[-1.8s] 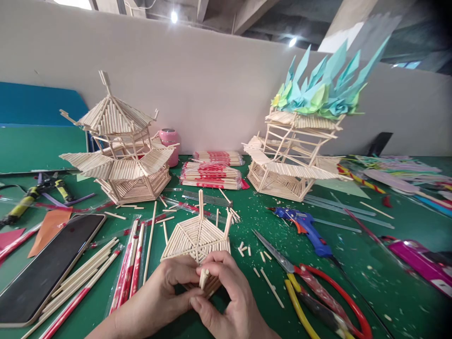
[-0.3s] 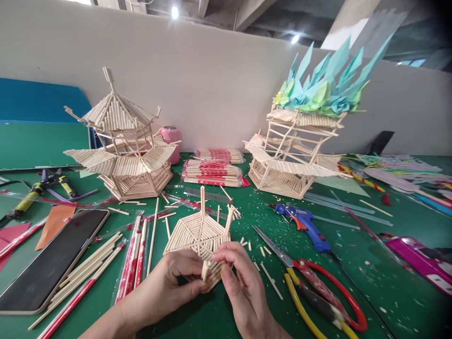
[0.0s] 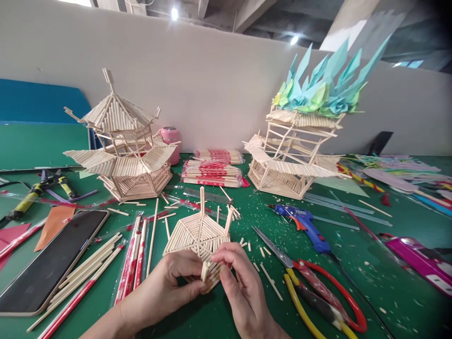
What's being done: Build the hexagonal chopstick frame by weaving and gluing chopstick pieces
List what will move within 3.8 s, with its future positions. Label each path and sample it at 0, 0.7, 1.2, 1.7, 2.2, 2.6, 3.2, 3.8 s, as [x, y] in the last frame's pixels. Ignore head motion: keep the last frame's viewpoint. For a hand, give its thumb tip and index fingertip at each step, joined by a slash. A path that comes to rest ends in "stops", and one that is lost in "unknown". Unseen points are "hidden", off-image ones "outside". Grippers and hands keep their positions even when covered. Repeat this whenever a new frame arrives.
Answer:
hexagonal chopstick frame with upright posts: [200, 243] [200, 243] [200, 243] [200, 244] [200, 249] stops
left hand: [216, 284]/[217, 297] [215, 286]/[217, 297] [215, 285]/[217, 297] [210, 294]/[210, 296] [171, 258]/[178, 246] [171, 261]/[169, 238] [179, 234]/[182, 223] [94, 266]/[99, 251]
right hand: [226, 266]/[214, 265] [226, 265]/[214, 265] [226, 266]/[214, 266] [224, 266]/[213, 267] [253, 246]/[240, 240] [245, 255]/[234, 229] [251, 287]/[238, 262] [265, 275]/[257, 256]

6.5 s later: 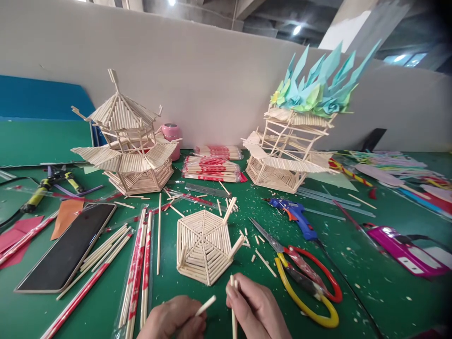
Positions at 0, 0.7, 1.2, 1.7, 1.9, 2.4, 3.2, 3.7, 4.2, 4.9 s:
hexagonal chopstick frame with upright posts: [203, 241] [203, 241] [203, 241] [196, 226] stops
short wooden chopstick piece: hidden [194, 274] [159, 248] [173, 245] [172, 248] [178, 267] [179, 267] [179, 267] [180, 267] [165, 238]
pair of wooden chopstick pieces: [234, 311] [228, 313] [207, 278] hidden hidden hidden hidden hidden hidden [230, 303]
right hand: [226, 283]/[241, 310] [212, 267]/[214, 277] [205, 281]/[207, 282] [200, 268]/[192, 259] [193, 252]/[184, 241] [181, 244]/[178, 252] [178, 242]/[174, 252] [178, 242]/[174, 250] [178, 242]/[173, 250] [178, 242]/[172, 247]

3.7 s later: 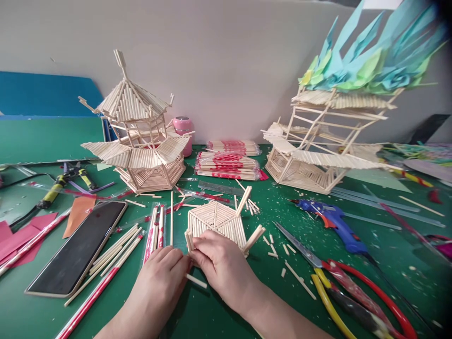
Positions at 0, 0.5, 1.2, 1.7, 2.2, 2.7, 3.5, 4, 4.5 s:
short wooden chopstick piece: [195, 280] [195, 279] [178, 244] [184, 253] [183, 259] [182, 257] stops
left hand: [188, 262]/[192, 268] [187, 263]/[191, 268] [193, 243]/[194, 252] [195, 247]/[198, 256] stops
right hand: [193, 249]/[189, 259] [193, 250]/[188, 258] [193, 250]/[186, 255] [204, 259]/[192, 256] stops

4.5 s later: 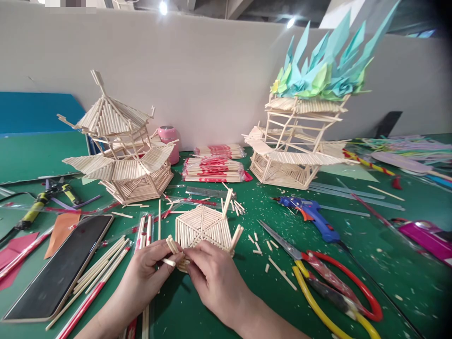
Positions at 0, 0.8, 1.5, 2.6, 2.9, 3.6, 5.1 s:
short wooden chopstick piece: [167, 262] [168, 262] [151, 253] [172, 264] [172, 263] [172, 262] [175, 273]
left hand: [179, 254]/[182, 262] [180, 253]/[184, 260] [173, 262]/[173, 241] [180, 260]/[182, 273] [180, 260]/[184, 269] [179, 259]/[181, 271] [169, 271]/[177, 252]
right hand: [189, 263]/[181, 261] [190, 263]/[182, 264] [190, 263]/[179, 256] [207, 281]/[194, 276] [206, 279]/[193, 273] [206, 281]/[192, 271] [250, 279]/[233, 255]

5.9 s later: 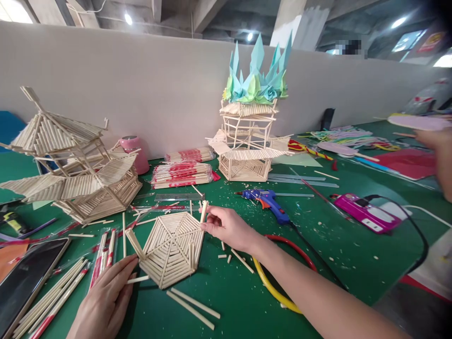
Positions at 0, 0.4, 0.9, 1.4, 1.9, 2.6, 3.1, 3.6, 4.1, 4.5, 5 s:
right hand: [202, 225]/[199, 220] [200, 219]/[198, 225] [198, 220]/[199, 228] [198, 221]/[199, 228] [198, 221]/[203, 228] [199, 223]/[199, 225] [200, 226]/[198, 231] stops

